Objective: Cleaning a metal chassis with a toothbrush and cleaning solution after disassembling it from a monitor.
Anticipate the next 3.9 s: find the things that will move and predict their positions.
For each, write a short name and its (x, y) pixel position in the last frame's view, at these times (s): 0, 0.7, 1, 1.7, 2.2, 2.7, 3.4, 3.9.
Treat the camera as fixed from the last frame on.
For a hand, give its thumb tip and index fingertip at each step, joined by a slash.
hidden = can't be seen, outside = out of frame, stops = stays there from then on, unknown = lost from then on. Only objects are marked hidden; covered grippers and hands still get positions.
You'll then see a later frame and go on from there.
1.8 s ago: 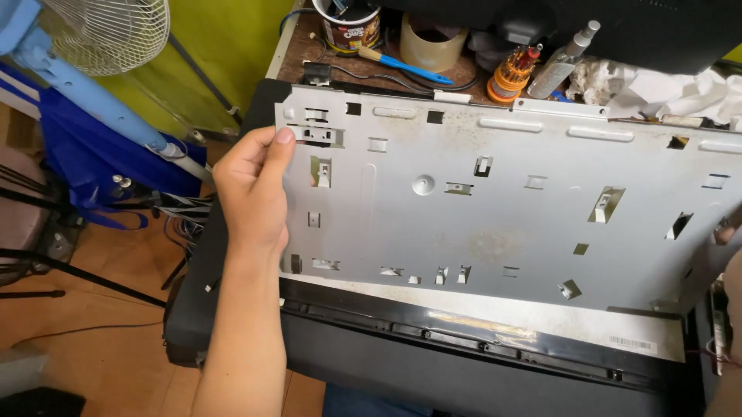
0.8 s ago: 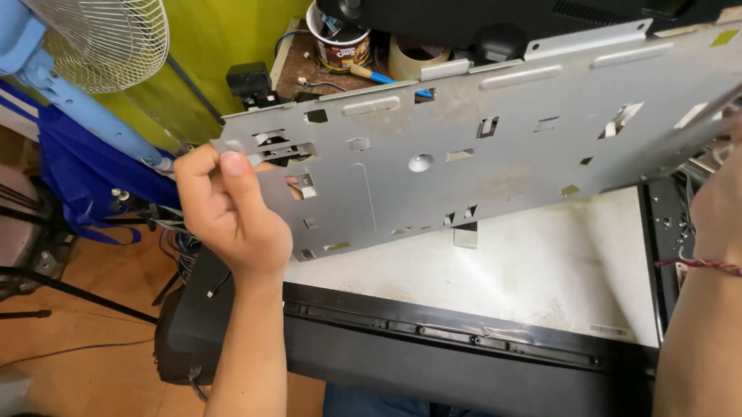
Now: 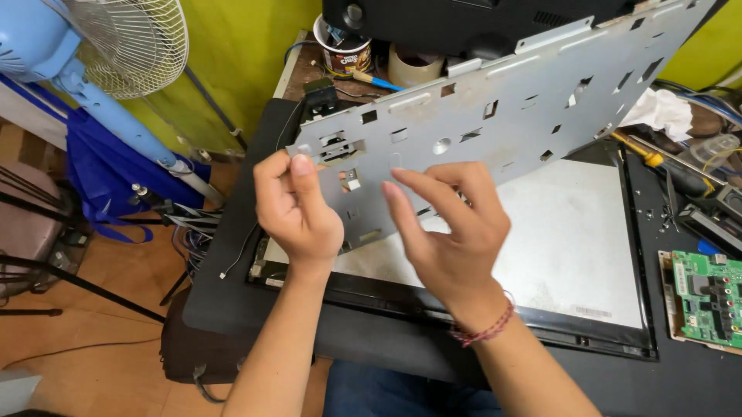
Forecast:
silver metal chassis plate: (493, 125) (481, 137) (480, 138) (480, 144) (480, 147) (475, 146) (470, 145) (469, 150)
small black button module with wire: (321, 100) (339, 120) (339, 122) (344, 131) (351, 140) (349, 138) (347, 142) (345, 145)
left hand: (297, 164)/(302, 163) (313, 180)/(314, 180) (314, 184)/(316, 180) (297, 184)/(332, 136) (339, 176)/(361, 150) (345, 181)/(358, 166) (342, 188)/(359, 160) (341, 188)/(360, 151)
right hand: (393, 179)/(398, 172) (340, 175)/(360, 164) (341, 175)/(359, 171) (344, 178)/(364, 179) (346, 184)/(362, 183) (347, 184)/(359, 184) (345, 188)/(359, 184) (342, 188)/(356, 184)

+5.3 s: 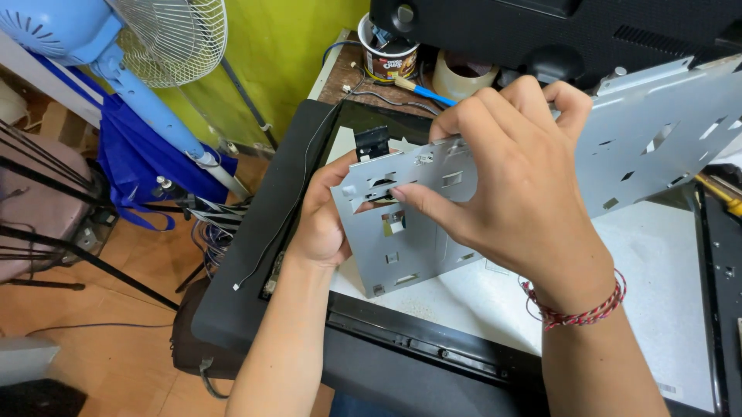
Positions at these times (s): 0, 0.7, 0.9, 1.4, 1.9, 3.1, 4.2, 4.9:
silver metal chassis plate: (554, 174) (562, 178) (560, 177) (560, 181) (569, 176) (593, 300) (524, 268) (520, 266)
small black button module with wire: (372, 144) (371, 144) (370, 141) (365, 137) (358, 134) (351, 138) (337, 130) (355, 131)
left hand: (373, 198)/(392, 155) (370, 199)/(389, 156) (373, 193)/(388, 155) (371, 201)/(382, 147) (337, 144)/(378, 125) (325, 155)/(356, 137) (319, 143)/(338, 150) (343, 147)/(357, 147)
right hand: (391, 187)/(446, 145) (400, 181)/(439, 147) (398, 182)/(442, 145) (394, 184)/(437, 147) (398, 201)/(423, 154) (520, 379)/(524, 376) (440, 325)/(444, 341) (560, 277)/(581, 245)

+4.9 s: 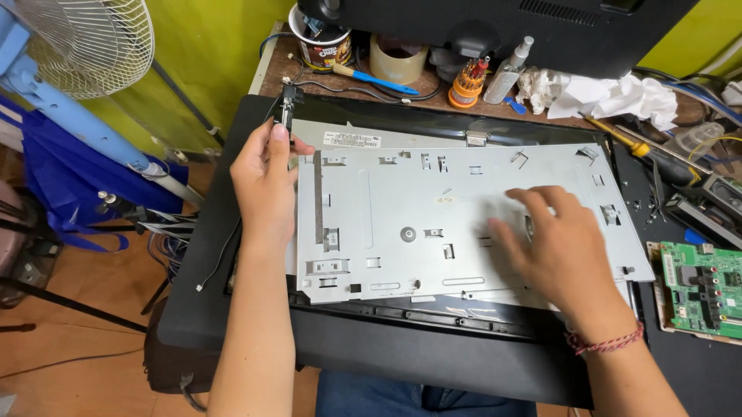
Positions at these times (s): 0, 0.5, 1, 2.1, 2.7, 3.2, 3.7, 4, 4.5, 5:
silver metal chassis plate: (460, 220) (458, 223) (462, 225) (464, 228) (464, 228) (468, 229) (499, 141) (543, 57) (596, 63) (556, 212)
small black button module with wire: (288, 110) (310, 119) (285, 101) (333, 78) (339, 87) stops
white flat ribbon cable: (447, 168) (447, 168) (447, 168) (447, 168) (447, 168) (447, 168) (447, 168) (447, 168) (477, 194) (477, 171)
left hand: (279, 128)/(295, 127) (301, 136)/(299, 118) (281, 126)/(278, 109) (331, 88)/(332, 63) (308, 116)/(297, 127) (297, 193)/(286, 186) (241, 154)/(278, 150) (384, 215)/(374, 190) (421, 185)/(430, 195) (395, 57)/(425, 51)
right hand: (494, 224)/(508, 194) (532, 225)/(531, 218) (536, 229)/(540, 233) (526, 218)/(533, 215) (526, 231)/(549, 243) (539, 239)/(563, 257) (596, 188)/(619, 218) (683, 92)/(697, 137) (741, 98)/(739, 148) (715, 233)/(718, 258)

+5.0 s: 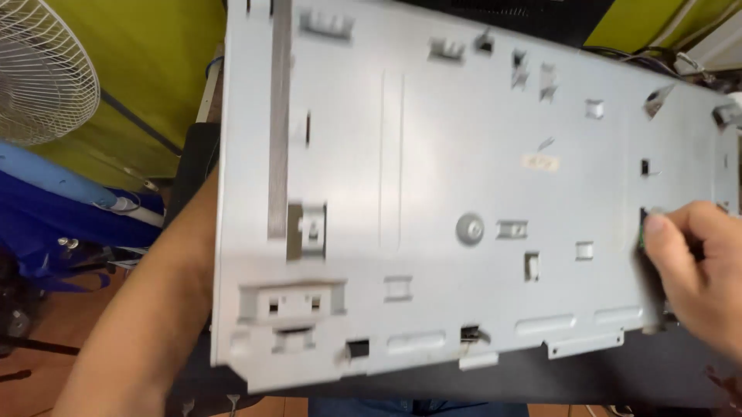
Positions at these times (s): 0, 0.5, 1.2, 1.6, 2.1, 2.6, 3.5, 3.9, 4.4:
silver metal chassis plate: (510, 203) (484, 287) (465, 290) (447, 268) (414, 241) (397, 222) stops
white flat ribbon cable: (404, 179) (406, 160) (397, 120) (410, 127) (422, 132) (402, 99) (410, 145) (404, 153) (400, 156)
left hand: (318, 71)/(351, 59) (361, 197)/(385, 173) (358, 124)/(359, 124) (354, 121)/(353, 125) (366, 110)/(365, 106) (341, 106)/(335, 102) (346, 131)/(348, 124) (340, 139)/(344, 137) (353, 130)/(358, 131)
right hand: (660, 209)/(668, 233) (600, 291)/(620, 306) (575, 292)/(600, 307) (534, 267)/(566, 279) (492, 243)/(516, 258) (472, 229)/(497, 246) (467, 230)/(480, 241) (467, 229)/(487, 236) (431, 194)/(448, 173)

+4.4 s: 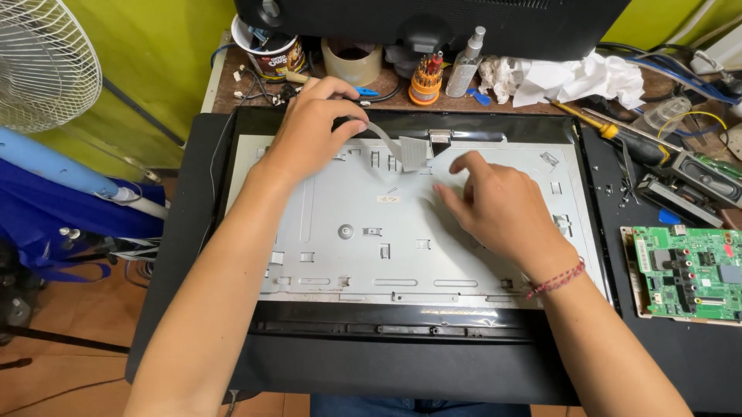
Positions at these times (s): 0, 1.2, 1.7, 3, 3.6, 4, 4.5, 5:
small black button module with wire: (294, 94) (294, 94) (294, 94) (378, 82) (378, 93) (373, 99) stops
white flat ribbon cable: (410, 152) (428, 84) (423, 84) (424, 78) (435, 100) (437, 106) (433, 76) (420, 61)
left hand: (362, 124)/(367, 125) (417, 120)/(399, 100) (379, 112)/(374, 104) (377, 92)/(374, 81) (376, 105)/(380, 88) (363, 97)/(373, 83) (376, 109)/(383, 91) (385, 110)/(391, 99)
right hand: (441, 191)/(459, 171) (424, 109)/(432, 100) (428, 106)/(431, 113) (423, 101)/(429, 110) (429, 103)/(449, 101) (429, 123)/(445, 128) (440, 87)/(433, 84) (428, 73)/(423, 70)

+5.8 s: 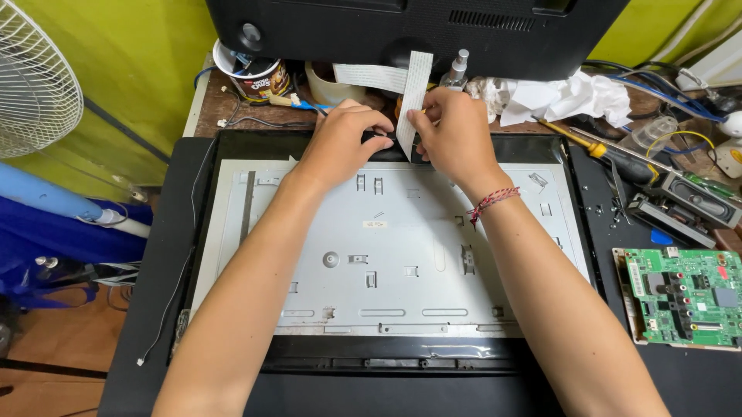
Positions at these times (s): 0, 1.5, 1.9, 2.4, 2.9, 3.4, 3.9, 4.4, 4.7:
small black button module with wire: (373, 136) (336, 82) (381, 118) stops
white flat ribbon cable: (416, 81) (388, 112) (391, 109) (391, 121) stops
left hand: (385, 144)/(390, 137) (340, 85)/(345, 71) (386, 123)/(394, 111) (384, 123)/(387, 96) (302, 83)/(305, 77) (322, 240)/(316, 270) (494, 234)/(499, 240) (530, 249)/(530, 250) (553, 250)/(544, 255)
right hand: (418, 114)/(422, 109) (393, 114)/(406, 92) (410, 124)/(407, 105) (440, 134)/(436, 129) (485, 151)/(491, 161) (528, 244)/(518, 234) (566, 264)/(556, 259) (557, 256)/(550, 264) (606, 258)/(598, 265)

